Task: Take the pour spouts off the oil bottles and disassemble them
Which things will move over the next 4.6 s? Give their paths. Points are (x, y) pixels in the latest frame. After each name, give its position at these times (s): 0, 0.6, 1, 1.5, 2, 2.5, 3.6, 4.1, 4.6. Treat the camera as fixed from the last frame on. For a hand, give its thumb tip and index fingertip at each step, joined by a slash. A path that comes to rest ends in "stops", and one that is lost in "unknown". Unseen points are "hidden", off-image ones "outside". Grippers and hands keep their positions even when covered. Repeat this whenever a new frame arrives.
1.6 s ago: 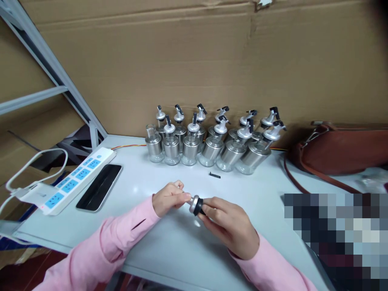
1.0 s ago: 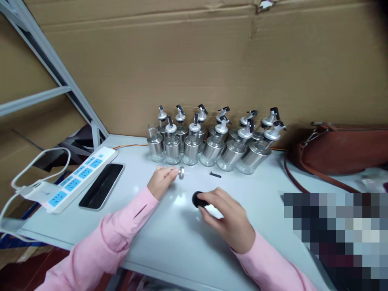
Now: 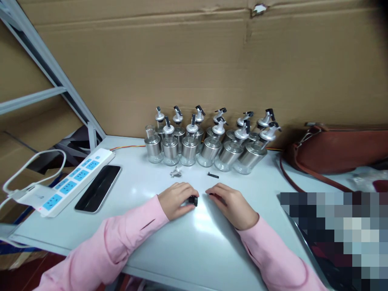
black rubber stopper: (193, 200) (184, 197) stops
glass and steel oil bottle: (170, 148) (170, 148) (172, 149) (171, 160) (179, 180) (166, 192) (163, 166) (171, 151) (172, 149)
silver pour spout: (169, 128) (169, 128) (168, 127) (186, 162) (214, 200) (200, 205) (232, 183) (227, 186) (218, 187)
black rubber stopper: hidden hidden hidden hidden (206, 195) (193, 202) (222, 179) (217, 181) (208, 185)
black spout lever: (167, 121) (167, 121) (167, 121) (194, 163) (232, 207) (213, 208) (247, 192) (242, 193) (231, 188)
left hand: (194, 205)/(198, 198) (178, 176)/(178, 160) (171, 153)/(178, 142) (180, 167)/(183, 167) (192, 194)/(193, 200) (200, 205)/(198, 193) (176, 155)/(175, 148) (175, 136)/(173, 130) (156, 145)/(139, 132)
right hand: (212, 195)/(206, 195) (211, 195)/(208, 187) (219, 187)/(212, 183) (223, 193)/(218, 185) (220, 203)/(217, 206) (210, 211)/(204, 206) (236, 193)/(239, 187) (230, 193)/(231, 186) (222, 192)/(227, 183)

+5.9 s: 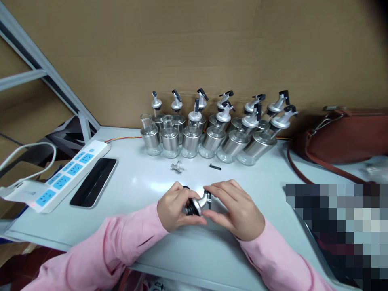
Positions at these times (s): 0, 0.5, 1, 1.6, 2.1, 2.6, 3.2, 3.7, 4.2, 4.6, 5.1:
silver pour spout: (200, 204) (201, 210) (203, 202) (201, 211) (192, 196) (199, 192) (211, 215) (197, 196) (198, 192) (201, 198) (202, 199)
black rubber stopper: (190, 208) (193, 213) (194, 213) (188, 204) (184, 198) (189, 198) hidden hidden hidden (207, 199) (207, 198)
black spout lever: (209, 200) (209, 204) (208, 200) (213, 183) (215, 174) stops
small black spout cap: hidden hidden hidden hidden (198, 186) (203, 185) (215, 206) (217, 198) (219, 191) stops
left hand: (209, 226)/(199, 199) (201, 222)/(205, 213) (203, 224)/(206, 209) (196, 209)/(205, 211) (186, 198)/(195, 194) (194, 203)/(201, 197) (206, 241)/(210, 227) (204, 210)/(196, 203) (203, 207)/(196, 181) (203, 209)/(201, 204) (202, 210)/(209, 189)
right hand: (203, 212)/(203, 192) (203, 207)/(205, 209) (204, 207)/(204, 194) (214, 204)/(202, 204) (222, 174)/(220, 172) (216, 184)/(209, 180) (211, 194)/(226, 213) (222, 185)/(218, 189) (220, 187)/(212, 187) (207, 200)/(207, 195) (207, 196)/(202, 195)

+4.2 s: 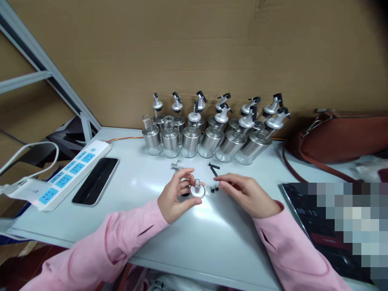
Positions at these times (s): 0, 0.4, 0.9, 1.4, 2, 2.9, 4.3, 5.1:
silver pour spout: (197, 189) (200, 194) (202, 195) (206, 200) (203, 214) (198, 197) (197, 202) (195, 203)
black rubber stopper: hidden (206, 195) (206, 194) (208, 202) (211, 213) (207, 200) (205, 203) (203, 205)
left hand: (202, 203)/(196, 178) (202, 205)/(200, 200) (201, 206)/(208, 186) (204, 210)/(207, 191) (200, 219)/(194, 204) (194, 201)/(189, 195) (193, 207)/(187, 201) (188, 189)/(179, 200)
right hand: (218, 184)/(210, 185) (206, 196)/(206, 192) (206, 191)/(201, 192) (207, 196)/(205, 196) (210, 217)/(213, 211) (207, 204)/(206, 199) (206, 207)/(205, 208) (200, 208)/(206, 210)

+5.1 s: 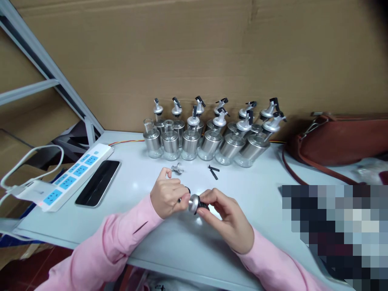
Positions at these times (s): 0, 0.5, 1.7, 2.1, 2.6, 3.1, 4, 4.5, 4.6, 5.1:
silver pour spout: (193, 204) (160, 165) (174, 167) (176, 167) stops
black rubber stopper: (201, 206) (212, 192) (184, 210) stops
glass and steel oil bottle: (190, 143) (190, 143) (190, 143) (190, 143) (194, 147) (210, 185) (215, 207) (207, 173) (201, 166) (193, 148)
silver pour spout: (193, 120) (193, 120) (193, 120) (193, 120) (183, 124) (194, 155) (192, 152) (181, 139) (178, 139) (181, 139)
black spout lever: (195, 112) (195, 112) (195, 112) (195, 112) (176, 115) (186, 147) (188, 145) (174, 131) (172, 132) (180, 136)
left hand: (187, 191)/(178, 201) (162, 161)/(162, 175) (180, 179)/(183, 164) (192, 137)/(188, 113) (194, 134)/(183, 120) (223, 155)/(206, 160) (217, 153)/(206, 154) (209, 143)/(199, 141) (203, 139)/(195, 137) (198, 137)/(194, 135)
right hand: (198, 209)/(204, 211) (214, 201)/(207, 201) (183, 214)/(177, 185) (211, 185)/(216, 165) (211, 181)/(230, 157) (206, 196)/(207, 172) (221, 209)/(199, 193) (233, 176)/(224, 161) (236, 173)/(234, 160) (239, 172)/(236, 162)

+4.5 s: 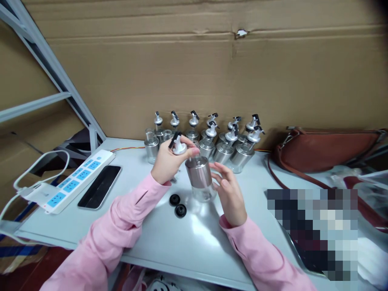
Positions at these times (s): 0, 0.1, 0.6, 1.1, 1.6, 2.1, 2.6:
glass and steel oil bottle: (199, 175) (195, 170) (189, 155) (189, 152) stops
silver pour spout: (179, 147) (176, 147) (179, 147) (185, 140) (195, 172) (197, 192) (198, 197)
black spout lever: (173, 141) (171, 141) (178, 144) (185, 138) (202, 166) (204, 192) (202, 193)
left hand: (201, 151)/(193, 149) (197, 148)/(190, 145) (193, 145)/(190, 144) (194, 140)/(193, 136) (191, 173)/(197, 166) (188, 198)/(204, 188) (201, 202)/(200, 197)
right hand: (221, 179)/(215, 166) (224, 176)/(223, 166) (226, 175)/(224, 168) (225, 176)/(222, 171) (218, 181)/(219, 173) (199, 195)/(198, 193) (199, 195)/(198, 185)

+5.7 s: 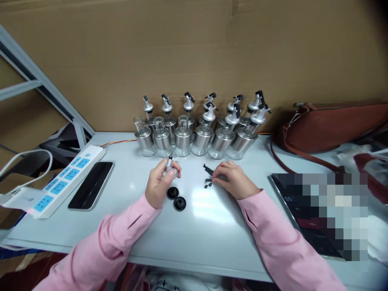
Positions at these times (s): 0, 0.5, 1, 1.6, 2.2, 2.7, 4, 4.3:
small black spout cap: (210, 184) (210, 184) (210, 184) (210, 184) (212, 192) hidden (212, 193) (212, 193)
silver pour spout: (169, 170) (185, 194) (186, 192) (187, 191) (183, 187) (188, 192) stops
left hand: (173, 170)/(178, 172) (186, 195)/(190, 193) (186, 193)/(190, 190) (188, 192)/(190, 190) (187, 191)/(186, 181) (190, 195)/(190, 189) (186, 190)/(188, 188) (186, 190)/(188, 188)
right hand: (212, 179)/(213, 180) (212, 174)/(208, 171) (214, 175)/(207, 176) (210, 182)/(204, 180) (210, 195)/(205, 194) (197, 189)/(194, 192) (212, 184)/(212, 187) (215, 184)/(210, 188)

